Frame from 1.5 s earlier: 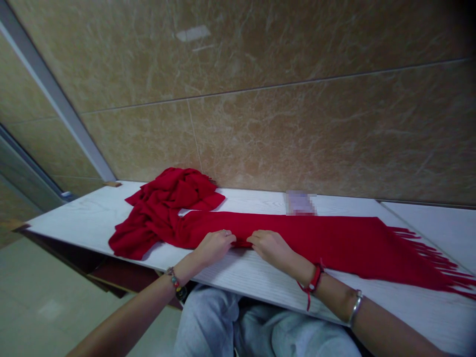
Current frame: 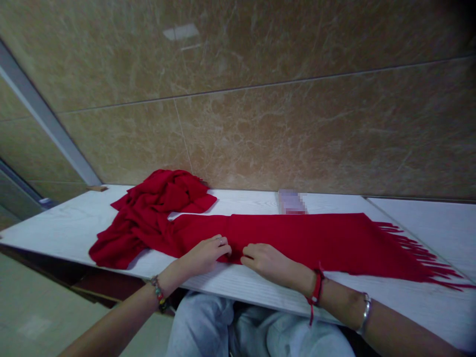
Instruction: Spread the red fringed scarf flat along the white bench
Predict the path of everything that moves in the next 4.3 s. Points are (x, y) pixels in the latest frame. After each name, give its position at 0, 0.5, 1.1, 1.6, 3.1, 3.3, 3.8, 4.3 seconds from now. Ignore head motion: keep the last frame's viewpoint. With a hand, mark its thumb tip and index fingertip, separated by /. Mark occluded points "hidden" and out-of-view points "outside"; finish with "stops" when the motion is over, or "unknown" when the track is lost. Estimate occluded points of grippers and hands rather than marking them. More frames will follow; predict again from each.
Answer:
left hand: (218, 252)/(229, 256) (225, 254)/(234, 254) (220, 263)/(233, 257) (228, 250)/(234, 247) (232, 239)/(233, 224) (228, 237)/(227, 221) stops
right hand: (247, 261)/(248, 264) (251, 258)/(246, 260) (252, 263)/(246, 265) (253, 261)/(244, 260) (255, 261)/(247, 264) (250, 258)/(243, 257) (247, 264)/(237, 245) (242, 241)/(240, 225)

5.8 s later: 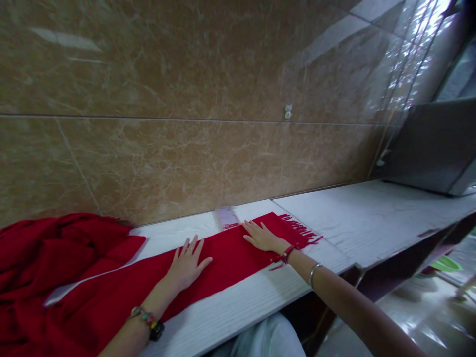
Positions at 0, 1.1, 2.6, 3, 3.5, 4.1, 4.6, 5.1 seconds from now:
red fringed scarf: (219, 259) (218, 261) (205, 268) (211, 259) (247, 229) (259, 252) (257, 253) (244, 265)
left hand: (208, 260)/(201, 242) (211, 262)/(206, 246) (209, 242)/(210, 243) (211, 231)/(213, 228) (247, 194)/(251, 190) (270, 212)/(274, 211) (270, 211)/(273, 209) (264, 239)/(264, 227)
right hand: (244, 237)/(242, 225) (274, 233)/(267, 225) (229, 285)/(226, 286) (235, 274)/(234, 277) (290, 226)/(286, 229) (309, 234)/(300, 232) (311, 238)/(299, 234) (302, 241)/(286, 238)

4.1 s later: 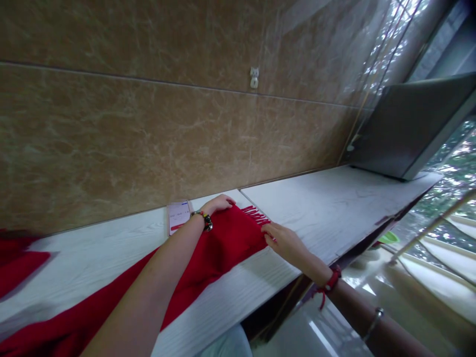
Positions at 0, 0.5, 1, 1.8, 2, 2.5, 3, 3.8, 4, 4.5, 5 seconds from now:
red fringed scarf: (212, 258) (210, 259) (183, 284) (131, 313) (108, 324) (114, 290) (121, 295) (114, 306) (121, 302) (122, 300) (143, 293)
left hand: (231, 208)/(236, 206) (231, 207)/(235, 203) (211, 248)/(215, 230) outside/(93, 330) outside/(40, 325) outside/(11, 302) outside outside (38, 328)/(68, 281) (33, 343)/(55, 341) (114, 347)/(132, 314)
right hand: (268, 235)/(259, 232) (269, 238)/(258, 234) (259, 243)/(242, 240) (265, 244)/(245, 239) (265, 243)/(245, 241) (162, 287)/(152, 278) (170, 290)/(160, 280) (167, 293)/(160, 283) (162, 309)/(156, 289) (171, 305)/(156, 282) (165, 328)/(158, 305)

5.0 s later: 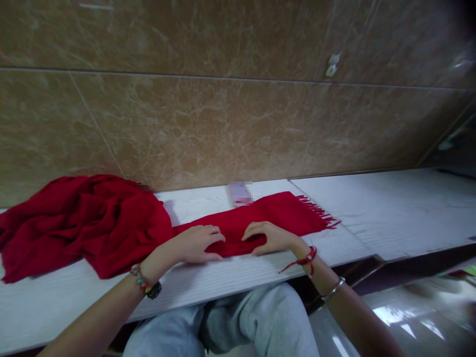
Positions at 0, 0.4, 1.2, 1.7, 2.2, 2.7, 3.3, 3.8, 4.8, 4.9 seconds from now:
red fringed scarf: (232, 232) (240, 229) (243, 229) (245, 229) (246, 227) (242, 228) (240, 227) (239, 229) (224, 231) (225, 232)
left hand: (221, 256)/(224, 243) (236, 247)/(239, 228) (236, 252)/(239, 228) unknown
right hand: (250, 255)/(242, 243) (250, 238)/(243, 229) (261, 218)/(255, 202) (273, 215)/(268, 201) (296, 208)/(290, 199) (272, 206)/(268, 198) (278, 204)/(274, 196) (268, 202)/(265, 196) (235, 247)/(226, 229) (238, 245)/(228, 231)

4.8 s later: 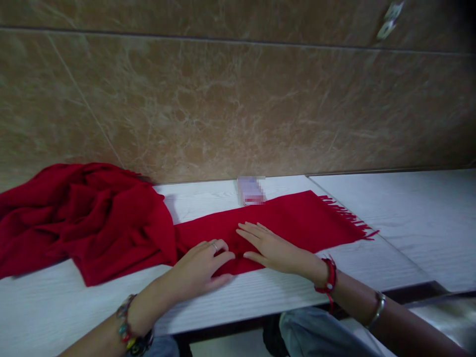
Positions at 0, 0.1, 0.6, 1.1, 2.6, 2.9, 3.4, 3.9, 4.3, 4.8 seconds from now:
red fringed scarf: (232, 236) (233, 238) (235, 233) (236, 231) (244, 235) (245, 238) (249, 236) (252, 233) (248, 236) (244, 235)
left hand: (230, 275)/(235, 259) (232, 279)/(233, 263) (226, 260)/(228, 260) (229, 258)/(229, 250) (229, 265)/(228, 270) (231, 268)/(233, 271) (243, 263)/(249, 259) (249, 245)/(255, 233) (242, 242)/(231, 219) (243, 242)/(226, 217)
right hand: (244, 257)/(234, 234) (249, 256)/(237, 237) (249, 262)/(245, 261) (249, 249)/(246, 251) (279, 254)/(274, 255) (267, 266)/(266, 268) (266, 265)/(265, 267) (267, 264)/(267, 269) (265, 262)/(255, 254) (254, 238)/(248, 220)

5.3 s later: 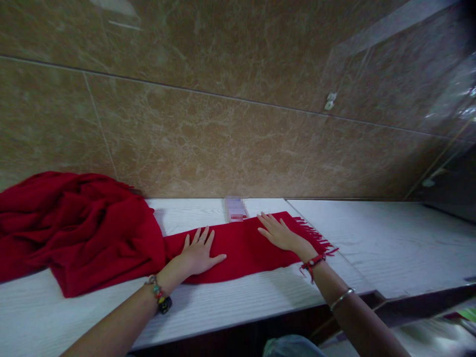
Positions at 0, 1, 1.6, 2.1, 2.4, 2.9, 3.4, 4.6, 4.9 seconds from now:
red fringed scarf: (234, 249) (235, 250) (231, 250) (207, 254) (195, 256) (180, 256) (173, 259) (196, 248) (199, 246)
right hand: (261, 230)/(257, 217) (260, 240)/(256, 227) (243, 250)/(240, 230) (236, 264)/(231, 244) (207, 274)/(201, 248) (196, 291)/(187, 262) (196, 295)/(187, 262) (206, 268)/(194, 265) (201, 276)/(195, 258)

